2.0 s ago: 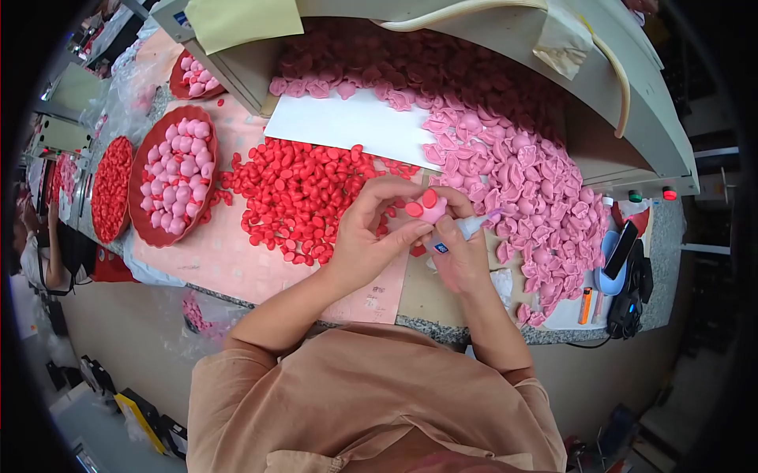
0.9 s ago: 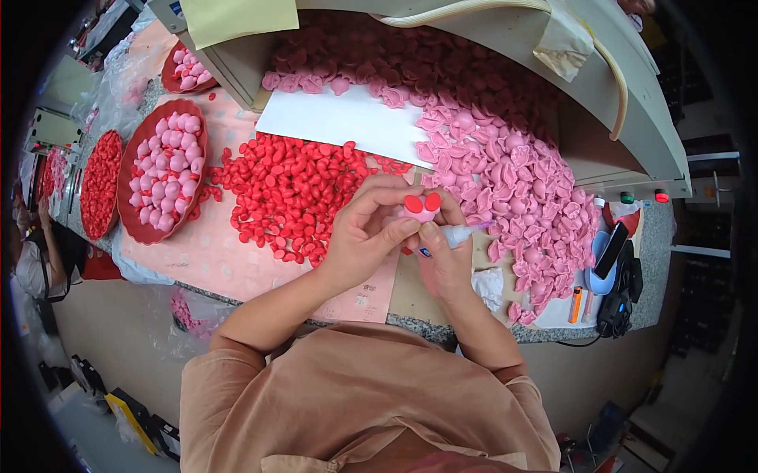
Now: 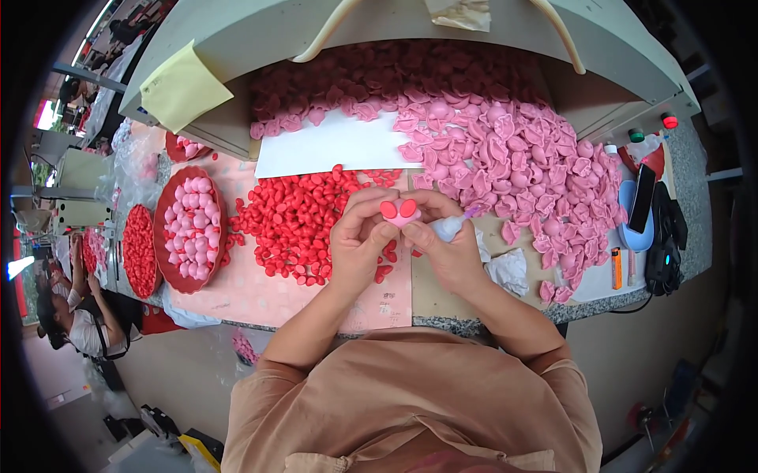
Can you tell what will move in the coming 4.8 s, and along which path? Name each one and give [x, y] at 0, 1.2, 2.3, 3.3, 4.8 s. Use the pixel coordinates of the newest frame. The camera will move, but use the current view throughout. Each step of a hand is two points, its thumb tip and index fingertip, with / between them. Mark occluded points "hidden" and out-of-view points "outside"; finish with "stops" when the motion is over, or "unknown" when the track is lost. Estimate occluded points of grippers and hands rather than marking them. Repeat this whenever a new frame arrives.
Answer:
small glue bottle with purple nozzle: [445, 228] [448, 230] [455, 228] [419, 238] [476, 208]
assembled round pink toy with red feet: [400, 214] [402, 216] [416, 210] [398, 197] [370, 176]
right hand: [405, 228]/[401, 201] [410, 229]/[406, 201] [424, 223]/[421, 196] [418, 200]/[403, 199] [441, 199]/[439, 192]

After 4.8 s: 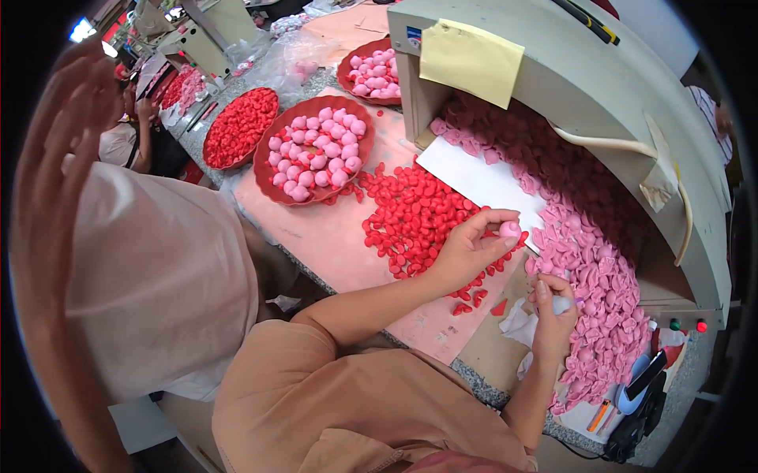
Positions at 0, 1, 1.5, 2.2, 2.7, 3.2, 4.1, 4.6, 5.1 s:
small glue bottle with purple nozzle: [557, 304] [545, 299] [560, 300] [572, 302] [589, 315] [554, 294] [562, 296] [547, 276] [552, 269]
assembled round pink toy with red feet: [510, 232] [519, 263] [415, 159] hidden hidden hidden hidden hidden hidden
pink plastic half shell: hidden hidden hidden hidden hidden hidden [540, 204] [473, 242] [409, 282]
left hand: [508, 242]/[512, 217] [506, 264]/[513, 240] [404, 153]/[411, 137] [443, 296]/[462, 274] [552, 323]/[562, 306] [529, 220]/[528, 213] [537, 213]/[543, 206] [471, 239]/[483, 226] [410, 290]/[423, 265]
right hand: [539, 282]/[538, 276] [523, 284]/[532, 264] [546, 278]/[546, 263] [560, 276]/[559, 262] [602, 295]/[589, 276] [538, 279]/[536, 273] [548, 275]/[543, 267] [534, 262]/[529, 261] [535, 260]/[535, 258]

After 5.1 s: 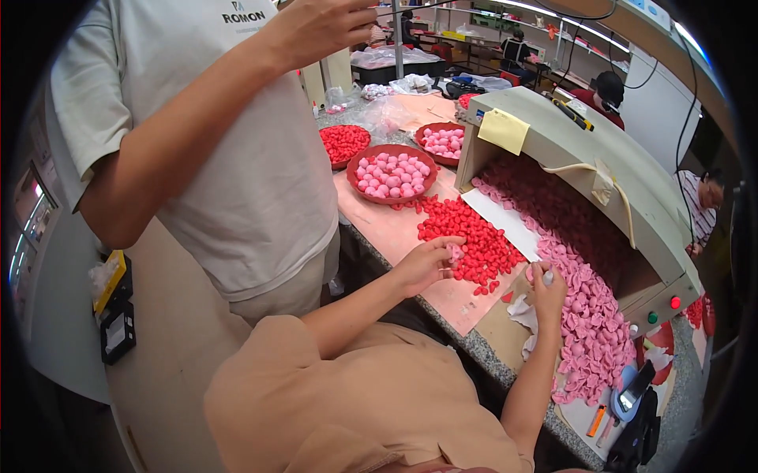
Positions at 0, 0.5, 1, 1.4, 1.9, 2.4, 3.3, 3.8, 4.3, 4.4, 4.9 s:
small glue bottle with purple nozzle: [548, 278] [546, 284] [516, 297] [546, 284] [542, 285] [539, 284] [534, 287] [540, 292] [539, 302] [539, 302] [534, 285]
pink plastic half shell: [455, 252] [500, 202] [513, 248] [522, 264] [517, 262] [521, 264] [523, 269] hidden hidden hidden [528, 264]
red plastic feet piece: hidden [492, 282] [500, 285] [533, 265] [528, 267] [527, 269] [528, 270] [536, 275] [534, 278] [535, 279] [532, 269]
left hand: [456, 254]/[465, 244] [499, 201]/[507, 194] [512, 242]/[520, 243] [521, 259]/[529, 260] [516, 263]/[515, 263] [519, 266]/[518, 263] [519, 262]/[525, 266] [525, 270]/[534, 272] [526, 264]/[535, 274] [526, 264]/[536, 275] [521, 259]/[532, 256]
right hand: [536, 268]/[536, 270] [533, 276]/[532, 275] [503, 293]/[507, 280] [531, 272]/[535, 264] [527, 271]/[532, 263] [524, 271]/[523, 268] [519, 276]/[519, 273] [528, 281]/[525, 280] [530, 293]/[529, 290] [530, 293]/[529, 290] [532, 272]/[524, 269]

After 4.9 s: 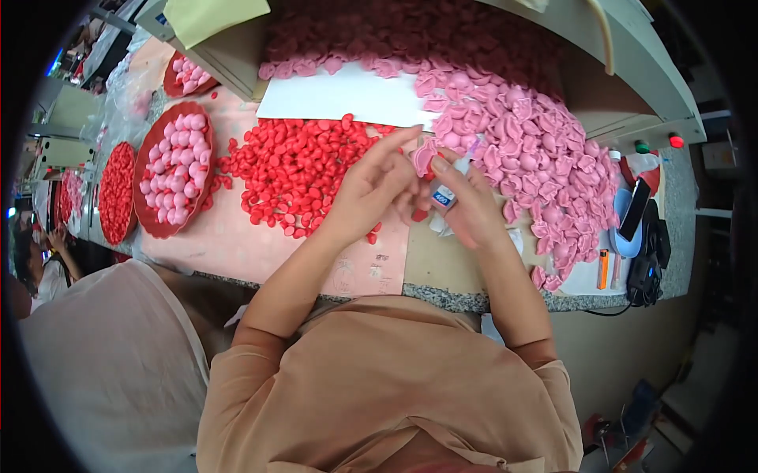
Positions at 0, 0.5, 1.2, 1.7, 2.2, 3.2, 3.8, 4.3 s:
small glue bottle with purple nozzle: [451, 183] [471, 184] [497, 155] [487, 167] [480, 169] stops
pink plastic half shell: [423, 157] [390, 133] [408, 156] [411, 161] stops
red plastic feet piece: [435, 164] [395, 148] [393, 161] stops
left hand: [408, 166]/[422, 139] [373, 142]/[393, 121] [374, 146]/[408, 134] [383, 147]/[411, 140] [385, 150]/[413, 145] stops
right hand: [437, 166]/[420, 161] [477, 147]/[445, 161] [509, 161]/[497, 151] [477, 177]/[487, 156] [463, 179]/[484, 159] [462, 177]/[482, 159] [459, 182]/[483, 159] [457, 181]/[484, 159]

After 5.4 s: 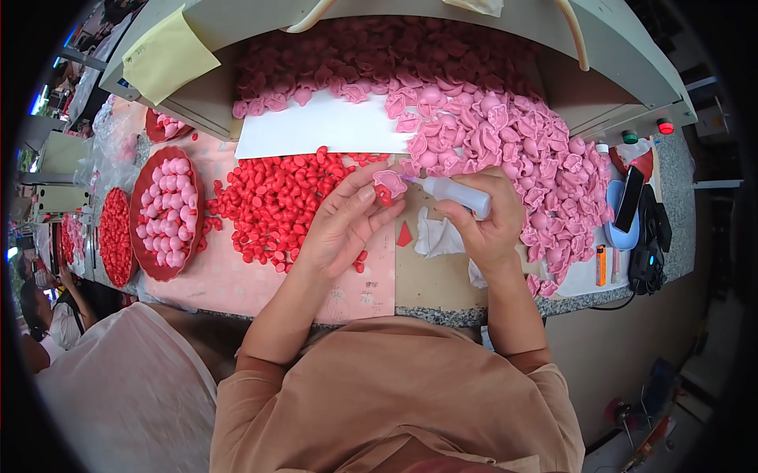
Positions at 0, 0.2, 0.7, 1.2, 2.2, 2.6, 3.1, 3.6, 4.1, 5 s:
left hand: [368, 189]/[380, 163] [376, 197]/[384, 164] [383, 201]/[380, 159] [382, 199]/[378, 159] [384, 199]/[387, 159] [380, 196]/[379, 158] stops
right hand: [432, 207]/[460, 180] [431, 209]/[461, 180] [434, 205]/[464, 179] [435, 205]/[464, 179] [436, 202]/[462, 177] [450, 193]/[470, 175] [447, 194]/[469, 173] [444, 195]/[468, 176] [439, 199]/[464, 179] [437, 200]/[460, 180]

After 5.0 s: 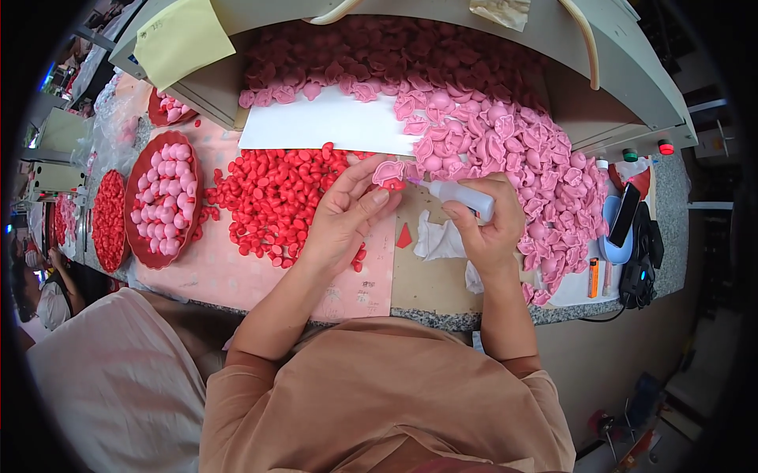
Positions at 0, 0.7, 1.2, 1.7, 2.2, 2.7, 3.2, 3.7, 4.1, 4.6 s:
small glue bottle with purple nozzle: [461, 196] [460, 202] [455, 204] [490, 170] [428, 194] [541, 239] [530, 245] [436, 275] [420, 274] [459, 256]
pink plastic half shell: [388, 173] [386, 171] [386, 171] [371, 161] [351, 148] [349, 163] [351, 168] [365, 167] [373, 176] [389, 182]
red plastic feet piece: [393, 184] [391, 182] [391, 182] [375, 174] [346, 161] [335, 170] [336, 174] [349, 171] [356, 175] [373, 184]
pink plastic half shell: hidden hidden hidden hidden hidden hidden hidden [405, 259] [403, 257] [421, 237]
left hand: [383, 193]/[381, 155] [381, 191]/[379, 156] [381, 193]/[377, 155] [361, 179]/[366, 150] [324, 155]/[349, 134] [315, 164]/[350, 144] [319, 166]/[353, 148] [326, 162]/[364, 148] [334, 164]/[377, 154] [353, 174]/[387, 159]
right hand: [441, 204]/[465, 185] [439, 209]/[461, 191] [437, 211]/[459, 193] [482, 178]/[493, 166] [419, 194]/[426, 170] [524, 232]/[527, 219] [523, 240]/[529, 230] [418, 273]/[424, 265] [418, 277]/[406, 249] [427, 251]/[425, 225]

